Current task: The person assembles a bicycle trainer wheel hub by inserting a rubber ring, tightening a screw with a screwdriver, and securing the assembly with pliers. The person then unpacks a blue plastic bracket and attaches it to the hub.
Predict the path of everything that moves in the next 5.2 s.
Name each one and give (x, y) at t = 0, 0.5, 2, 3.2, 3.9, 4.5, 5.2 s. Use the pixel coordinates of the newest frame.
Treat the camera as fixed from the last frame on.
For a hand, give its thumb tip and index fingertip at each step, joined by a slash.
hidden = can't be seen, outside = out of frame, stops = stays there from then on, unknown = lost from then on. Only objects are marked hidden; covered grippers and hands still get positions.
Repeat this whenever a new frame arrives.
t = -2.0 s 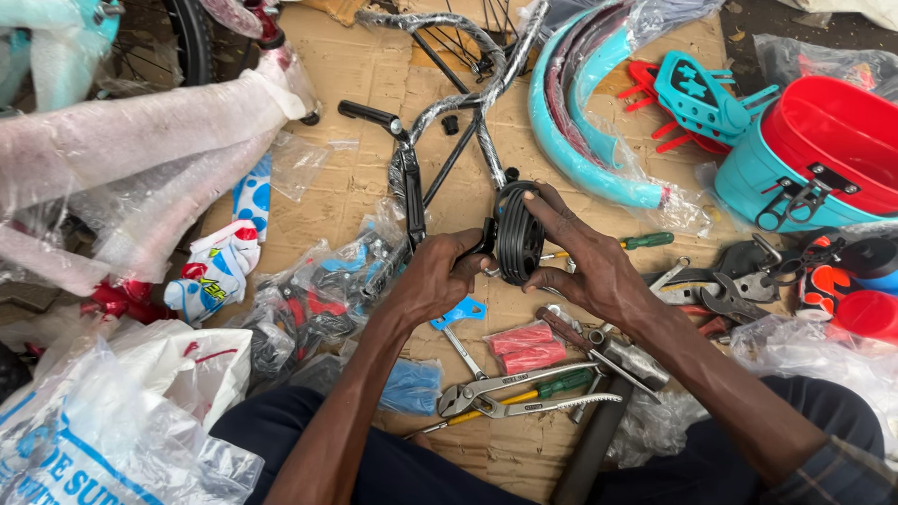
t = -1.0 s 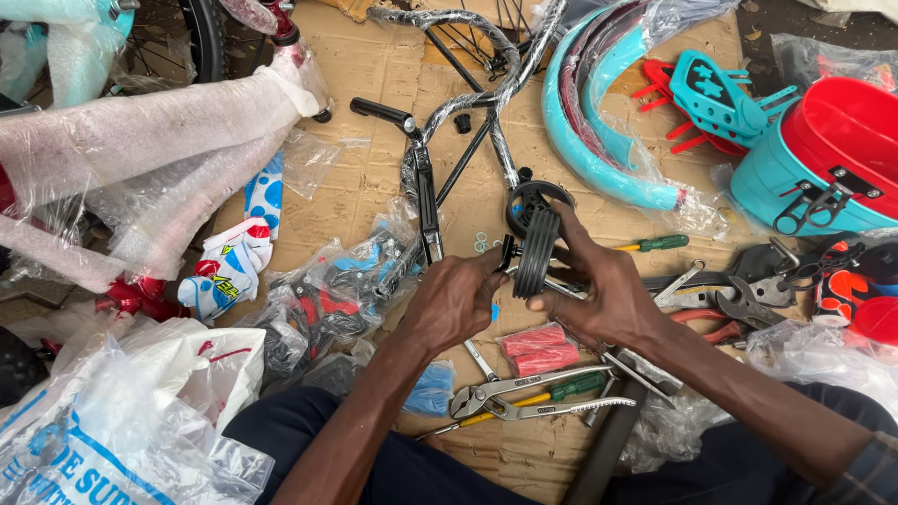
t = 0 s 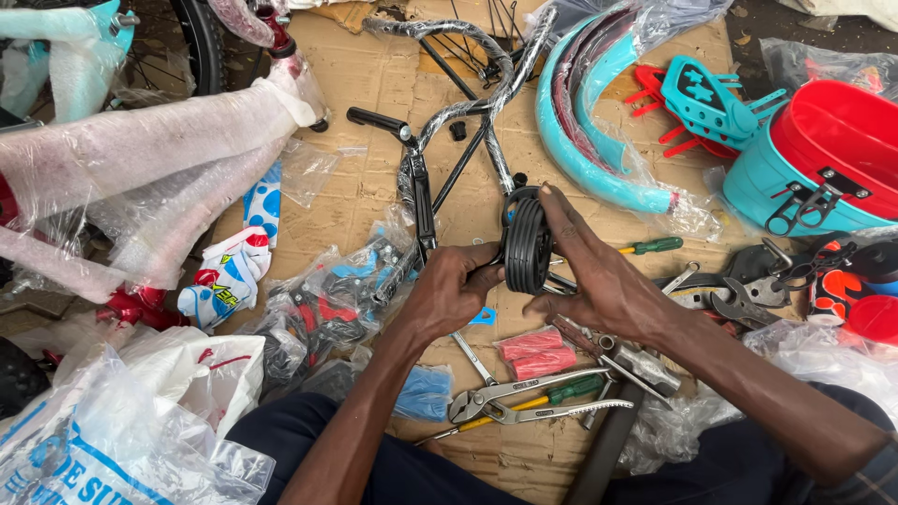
black plastic trainer wheel: (526, 245) (532, 246) (465, 194) (487, 237) (483, 252) stops
black metal wheel support bracket: hidden hidden (420, 276) hidden (358, 308) stops
left hand: (498, 272)/(507, 265) (491, 266)/(508, 250) (439, 192)/(463, 219) (469, 213)/(466, 273) (470, 209)/(448, 271) stops
right hand: (528, 312)/(544, 188) (547, 223)/(522, 247) (504, 256)/(499, 243) (500, 272)/(500, 244) (511, 239)/(504, 231) (505, 245)/(508, 235) (506, 245)/(508, 237)

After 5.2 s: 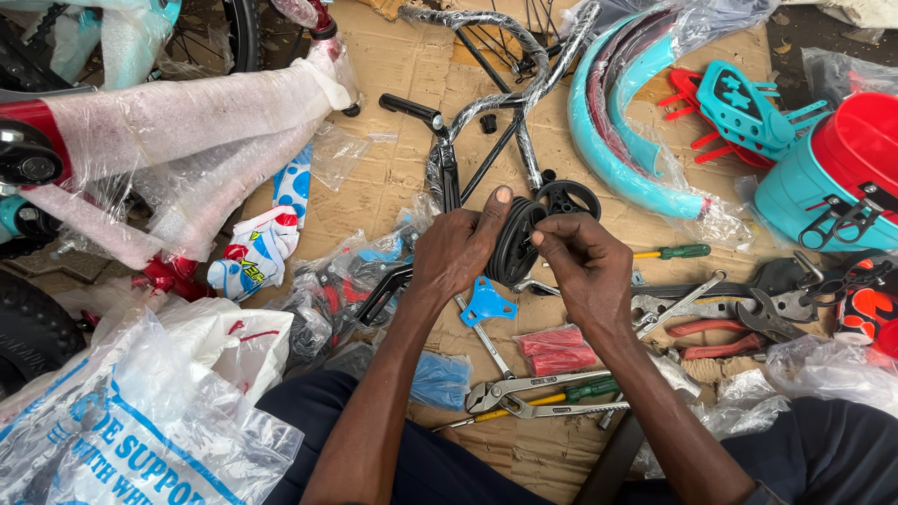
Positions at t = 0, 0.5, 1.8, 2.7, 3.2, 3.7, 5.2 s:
black plastic trainer wheel: (515, 243) (511, 239) (480, 191) (436, 158) (477, 186) (494, 192) (508, 208)
black metal wheel support bracket: (386, 293) (385, 298) (447, 293) (437, 266) hidden hidden hidden
silver tongue-and-groove pliers: (515, 396) (515, 396) (515, 396) (584, 347) (584, 272) (548, 268) (551, 288)
left hand: (504, 198)/(474, 263) (489, 188)/(471, 258) (482, 199)/(486, 179) (442, 178)/(437, 155) (478, 206)/(483, 154) (493, 220)/(504, 167) (502, 232)/(509, 174)
right hand: (538, 240)/(539, 233) (534, 248)/(528, 225) (607, 310)/(605, 301) (600, 395)/(619, 384) (562, 337)/(567, 339) (548, 328)/(539, 296) (540, 325)/(520, 349)

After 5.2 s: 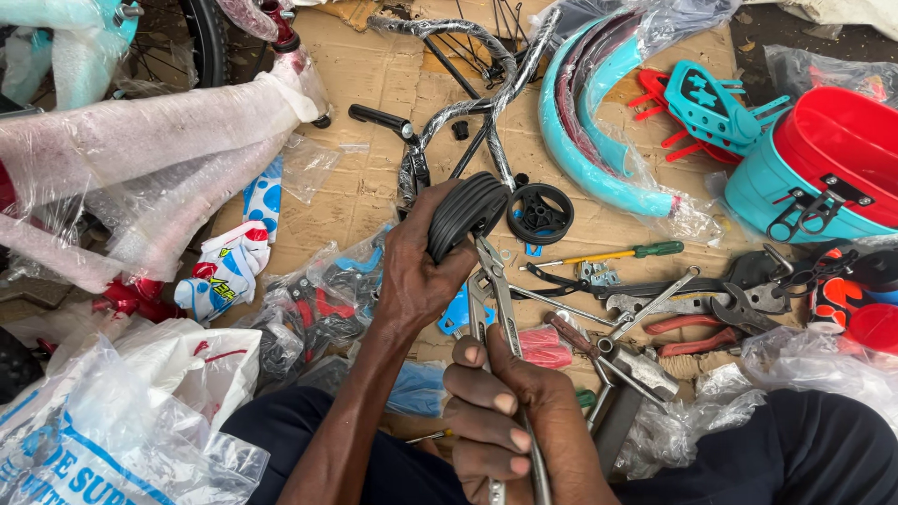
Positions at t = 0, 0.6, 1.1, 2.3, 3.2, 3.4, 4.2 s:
black plastic trainer wheel: (467, 217) (410, 251) (384, 264) (442, 280) (438, 283) (440, 275) (450, 265)
black metal wheel support bracket: hidden hidden (397, 187) (433, 176) (424, 184) (418, 170) (402, 141)
silver tongue-and-groove pliers: (492, 297) (471, 308) (456, 321) (466, 331) (469, 332) (473, 326) (486, 315)
left hand: (462, 242)/(466, 184) (369, 193)/(395, 239) (375, 209)/(392, 210) (446, 228)/(442, 221) (443, 230)/(440, 233) (445, 222)/(440, 225) (442, 208)/(430, 188)
right hand: (499, 333)/(477, 359) (485, 360)/(477, 406) (483, 383)/(493, 409) (503, 377)/(489, 336) (487, 372)/(469, 368) (486, 369)/(469, 364) (487, 359)/(462, 378)

